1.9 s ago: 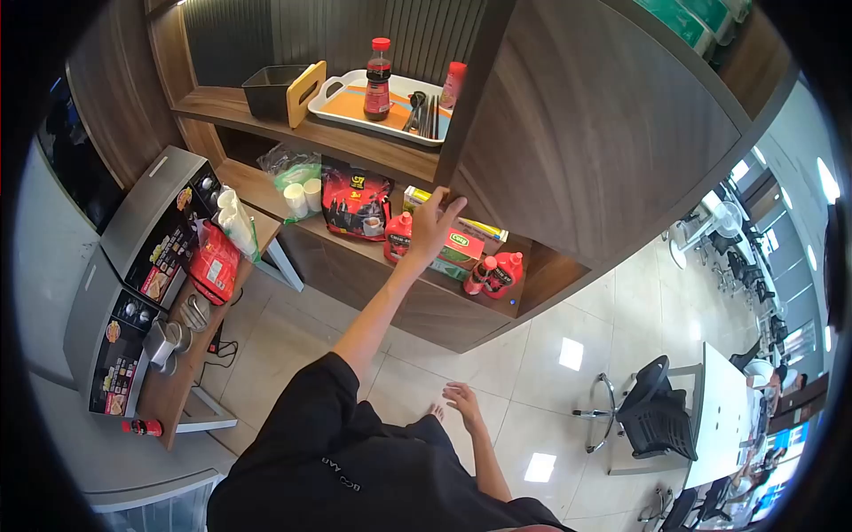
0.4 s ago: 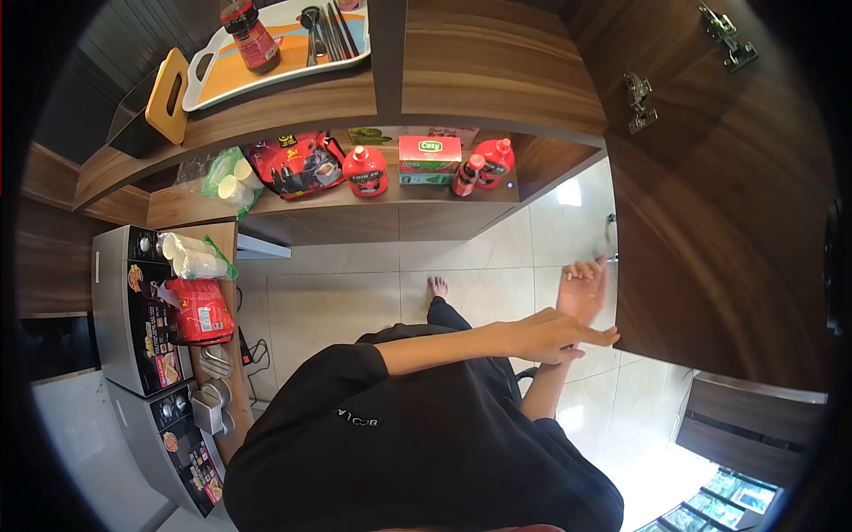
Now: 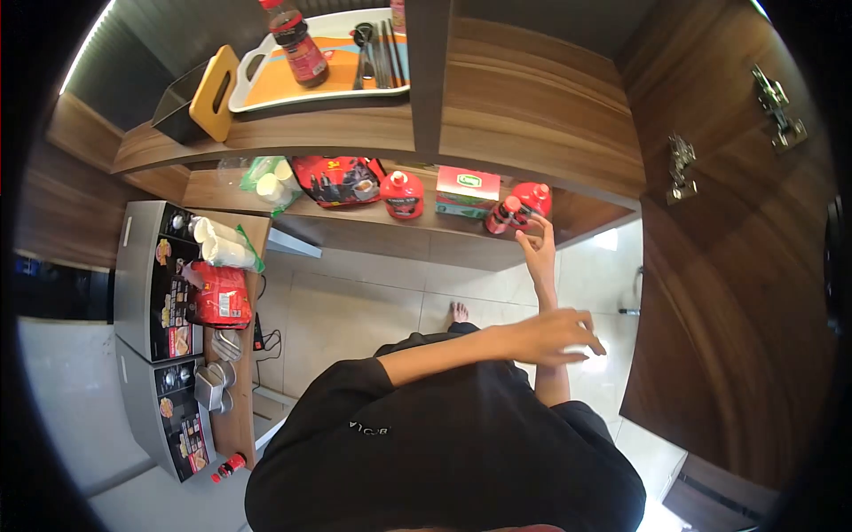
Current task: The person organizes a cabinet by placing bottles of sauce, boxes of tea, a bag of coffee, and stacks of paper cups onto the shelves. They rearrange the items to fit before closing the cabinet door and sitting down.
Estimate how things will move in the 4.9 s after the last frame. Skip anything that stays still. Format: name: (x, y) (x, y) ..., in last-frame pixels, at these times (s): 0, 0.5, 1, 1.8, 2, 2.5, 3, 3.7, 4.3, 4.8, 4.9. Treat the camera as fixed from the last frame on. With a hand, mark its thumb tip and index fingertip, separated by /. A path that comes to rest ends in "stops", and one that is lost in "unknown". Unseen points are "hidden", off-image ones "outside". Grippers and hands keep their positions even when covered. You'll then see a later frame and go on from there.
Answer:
dark soy sauce bottle with red cap: (502, 215) (502, 216) (502, 239) (505, 140) (495, 103) (495, 93) (501, 27) hidden hidden hidden hidden
left hand: (585, 358)/(601, 350) (461, 255)/(460, 250) (466, 269)/(464, 256) (472, 254)/(488, 204) (461, 250)/(480, 196) (464, 238)/(473, 221) (489, 256)/(499, 237) (480, 211)/(482, 199) (402, 241)/(398, 233) (386, 203)/(383, 180) (385, 207)/(382, 186)
right hand: (520, 231)/(534, 215) (502, 208)/(513, 200) (501, 239)/(516, 235) (525, 91)/(553, 101) (504, 61)/(532, 68) (466, 112)/(497, 92) (471, 59)/(496, 52) (467, 39)/(490, 12) (498, 230)/(495, 228) (403, 201)/(399, 174) (399, 209)/(397, 184)

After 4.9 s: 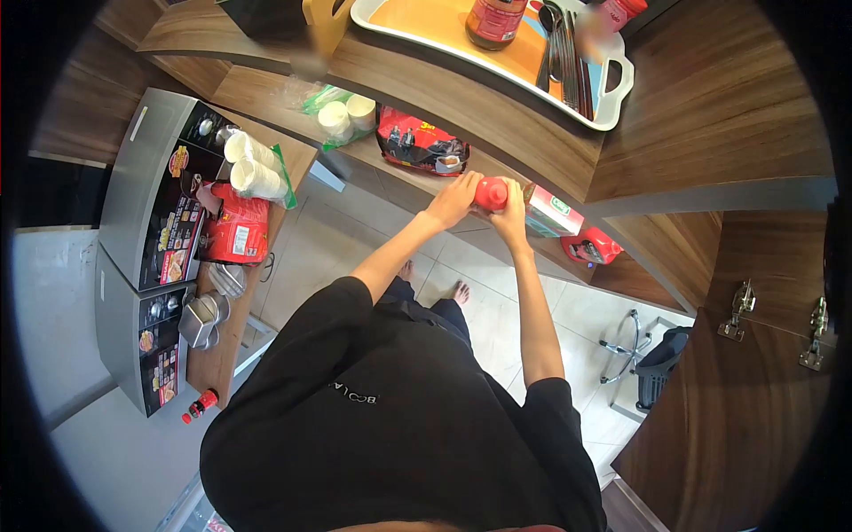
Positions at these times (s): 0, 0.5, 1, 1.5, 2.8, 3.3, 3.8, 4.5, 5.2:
red Chin-Su chili sauce bottle: (490, 194) (520, 286) (718, 332) (749, 266) (758, 170) stops
red Chin-Su chili sauce bottle: (590, 247) (590, 247) (590, 247) (590, 247) (590, 247) (590, 247) (590, 247) (589, 272) (579, 311)
left hand: (474, 200)/(482, 179) (502, 298)/(520, 266) (685, 344)/(720, 299) (741, 265)/(755, 220) (714, 169)/(721, 142) (689, 237)/(697, 207) (593, 267)/(604, 249) (581, 267)/(594, 260) (571, 320)/(589, 298)
right hand: (486, 206)/(497, 182) (501, 304)/(533, 277) (693, 348)/(727, 302) (748, 264)/(763, 227) (713, 183)/(728, 178) (695, 217)/(703, 199) (608, 278)/(632, 273) (583, 282)/(604, 269) (573, 328)/(597, 312)

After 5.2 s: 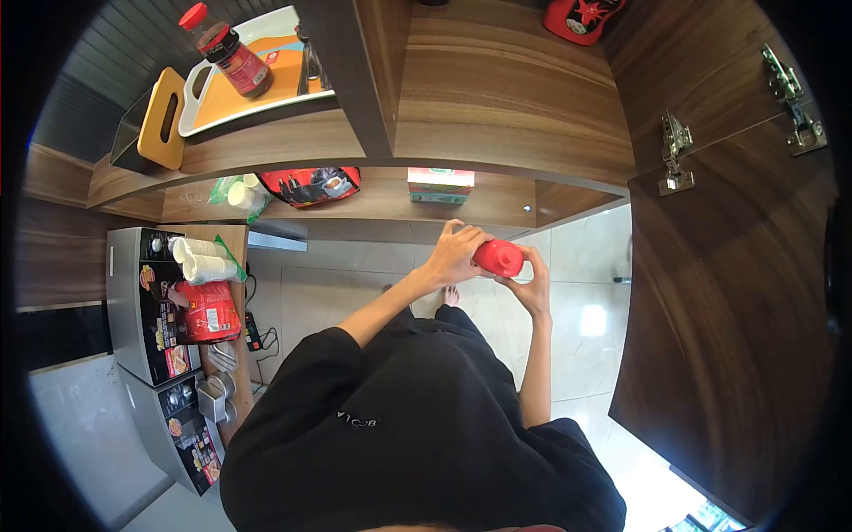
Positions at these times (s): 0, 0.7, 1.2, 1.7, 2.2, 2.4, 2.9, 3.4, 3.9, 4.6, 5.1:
red Chin-Su chili sauce bottle: (583, 16) (583, 16) (583, 16) (583, 16) (583, 16) (583, 16) (583, 16) (583, 16) outside outside outside
red Chin-Su chili sauce bottle: (497, 258) (587, 207) (556, 82) (539, 69) (527, 23) outside outside outside outside (595, 1) (613, 12)
left hand: (489, 270)/(493, 240) (570, 255)/(574, 149) (551, 92)/(528, 13) (530, 97)/(497, 23) (511, 56)/(483, 22) (499, 24)/outside (514, 19)/(492, 1) (525, 12)/outside (536, 16)/outside (571, 41)/outside (594, 49)/(560, 3)
right hand: (497, 278)/(514, 249) (570, 265)/(612, 178) (554, 99)/(581, 49) (526, 140)/(542, 74) (529, 82)/(532, 48) (516, 43)/(533, 28) (539, 28)/(557, 18) (553, 32)/(574, 18) (579, 37)/(593, 33) (579, 58)/(581, 50) (593, 55)/(600, 57)

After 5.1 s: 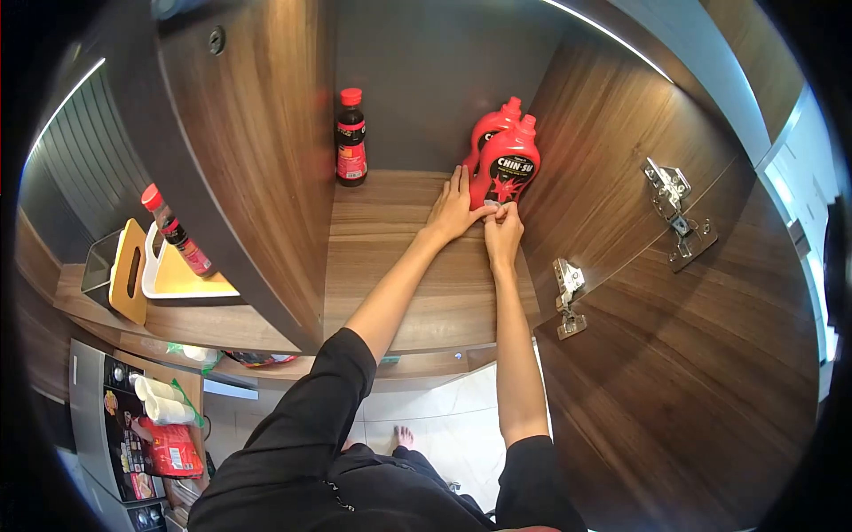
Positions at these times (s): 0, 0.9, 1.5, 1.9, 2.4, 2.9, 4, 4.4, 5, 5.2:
stacked red and green Cozy tea boxes: (389, 359) (389, 359) (363, 352) (360, 362) (382, 441) (459, 372) (476, 291) (516, 234) (523, 213) (525, 211)
left hand: (493, 208)/(461, 167) (355, 442)/(353, 419) (345, 369)/(338, 347) (347, 383)/(337, 357) (354, 459)/(349, 426) (417, 411)/(389, 367) (444, 341)/(429, 317) (482, 293)/(486, 272) (497, 292)/(493, 272) (496, 293)/(490, 277)
right hand: (493, 213)/(499, 214) (411, 401)/(415, 388) (376, 363)/(383, 345) (367, 376)/(365, 347) (395, 467)/(404, 424) (457, 417)/(510, 392) (476, 359)/(515, 330) (507, 273)/(537, 250) (516, 258)/(549, 225) (514, 249)/(552, 228)

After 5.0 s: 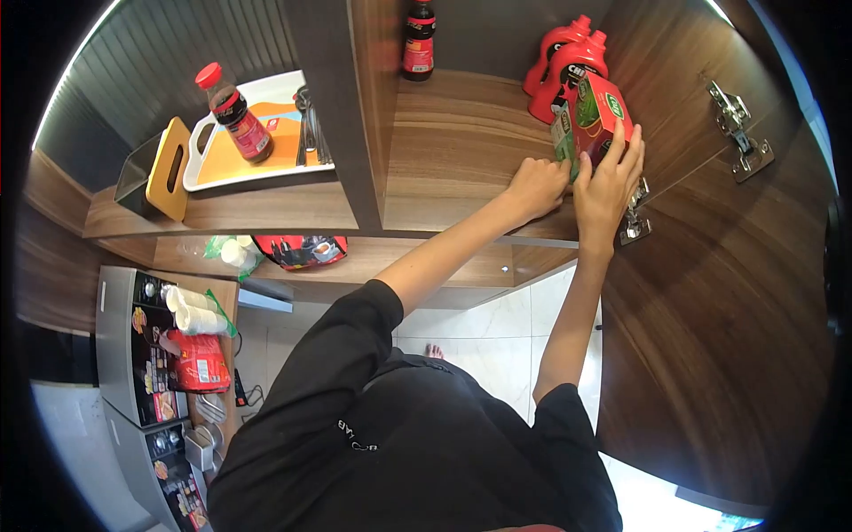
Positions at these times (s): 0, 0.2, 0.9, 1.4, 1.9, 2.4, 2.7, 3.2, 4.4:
red and black G7 coffee bag: (301, 251) (301, 251) (301, 251) (291, 240) (320, 268) (445, 328) (495, 299) (486, 107) (502, 57)
left hand: (560, 193)/(558, 172) (560, 194)/(555, 177) (446, 321)/(451, 300) (265, 261)/(242, 252) (276, 279)/(273, 275) (389, 347)/(388, 346) (431, 307)/(398, 313) (443, 212)/(417, 177) (444, 227)/(437, 191)
right hand: (589, 151)/(623, 123) (589, 141)/(625, 128) (395, 312)/(392, 298) (301, 228)/(311, 214) (358, 265)/(355, 262) (516, 296)/(528, 286) (635, 273)/(648, 247) (563, 150)/(588, 142) (454, 205)/(451, 181)

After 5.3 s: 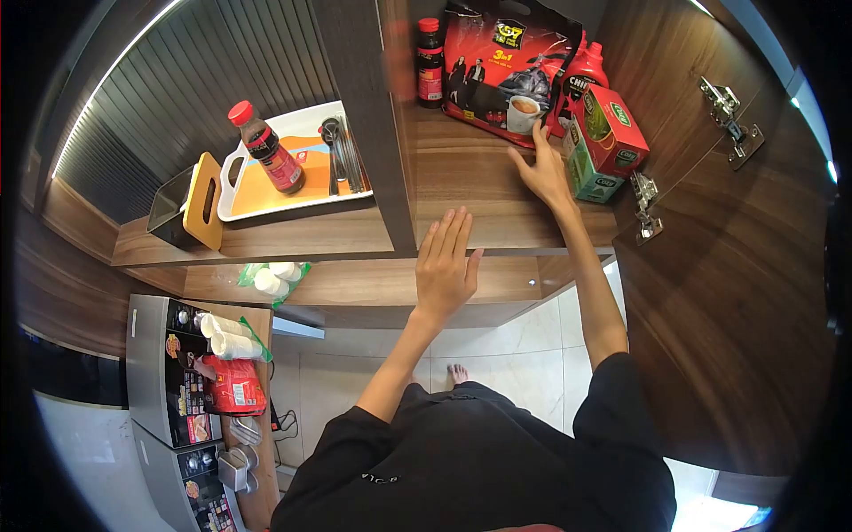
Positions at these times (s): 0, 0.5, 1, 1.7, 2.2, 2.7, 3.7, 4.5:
red and black G7 coffee bag: (233, 386) (233, 386) (233, 386) (228, 384) (228, 364) (223, 368) (500, 329) (525, 109)
left hand: (480, 250)/(473, 217) (463, 264)/(464, 235) (388, 363)/(367, 351) (223, 417)/(214, 423) (213, 411)/(209, 409) (194, 431)/(186, 428) (427, 373)/(440, 363) (522, 127)/(451, 86)
right hand: (510, 152)/(539, 121) (492, 249)/(489, 233) (406, 352)/(393, 345) (212, 388)/(190, 377) (195, 355)/(198, 356) (200, 352)/(200, 352) (544, 309)/(548, 310) (547, 183)/(569, 162)

